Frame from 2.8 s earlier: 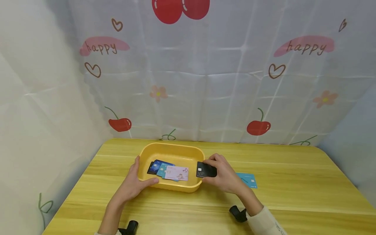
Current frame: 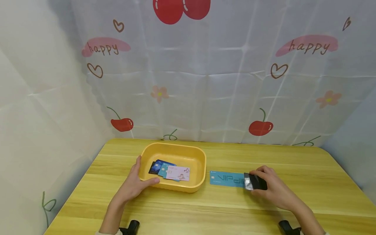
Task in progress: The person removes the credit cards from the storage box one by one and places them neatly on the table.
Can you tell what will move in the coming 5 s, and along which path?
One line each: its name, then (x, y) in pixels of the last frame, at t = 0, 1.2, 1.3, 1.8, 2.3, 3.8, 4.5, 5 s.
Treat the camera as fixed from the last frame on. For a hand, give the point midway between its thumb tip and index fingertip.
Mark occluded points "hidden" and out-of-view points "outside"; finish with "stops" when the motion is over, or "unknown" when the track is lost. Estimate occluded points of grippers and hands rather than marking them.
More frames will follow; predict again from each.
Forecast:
black VIP card: (256, 182) (276, 186) (275, 185) (270, 183) stops
right hand: (250, 182) (271, 186) (271, 186) (267, 184) (264, 183) (262, 177) (252, 169) (239, 169)

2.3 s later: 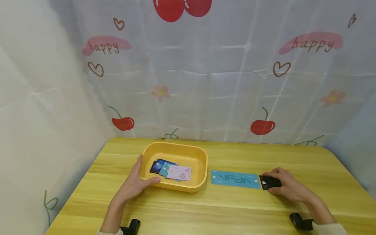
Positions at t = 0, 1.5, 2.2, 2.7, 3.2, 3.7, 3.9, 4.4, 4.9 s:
right hand: (266, 183) (263, 177) (254, 169) (241, 169) (231, 166) (214, 162) (207, 160) (196, 163) (186, 165)

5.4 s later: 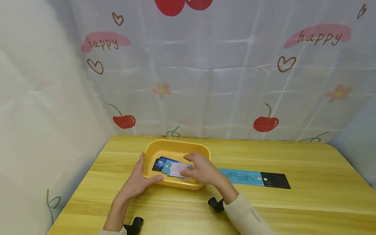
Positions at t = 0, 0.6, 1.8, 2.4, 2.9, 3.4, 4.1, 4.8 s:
pale pink patterned card: (181, 170) (179, 170) (177, 170) (177, 169) (176, 167) (180, 165) (195, 169) (207, 175)
right hand: (184, 165) (177, 171) (178, 173) (176, 171) (174, 169) (179, 166) (193, 171) (205, 177)

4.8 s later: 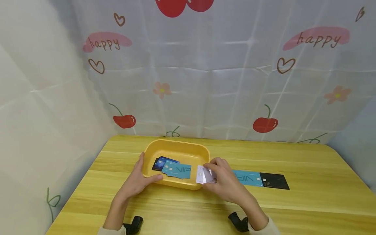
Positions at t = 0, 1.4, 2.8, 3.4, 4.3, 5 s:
pale pink patterned card: (206, 175) (222, 185) (225, 190) (224, 190) (226, 193) (226, 193)
right hand: (204, 176) (219, 187) (219, 191) (220, 190) (215, 181) (204, 172)

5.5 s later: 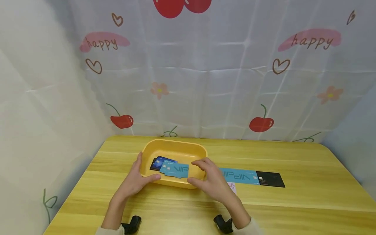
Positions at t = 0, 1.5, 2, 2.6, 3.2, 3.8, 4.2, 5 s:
right hand: (190, 171) (173, 168) (171, 169) (171, 170) (172, 169) (171, 167) (171, 164) (177, 164)

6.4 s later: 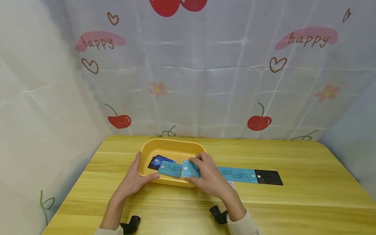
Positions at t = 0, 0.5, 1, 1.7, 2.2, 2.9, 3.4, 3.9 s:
teal VIP card: (192, 170) (204, 174) (214, 178) (233, 185) (243, 188) (246, 190) stops
right hand: (189, 170) (201, 175) (210, 179) (228, 185) (239, 188) (241, 191) stops

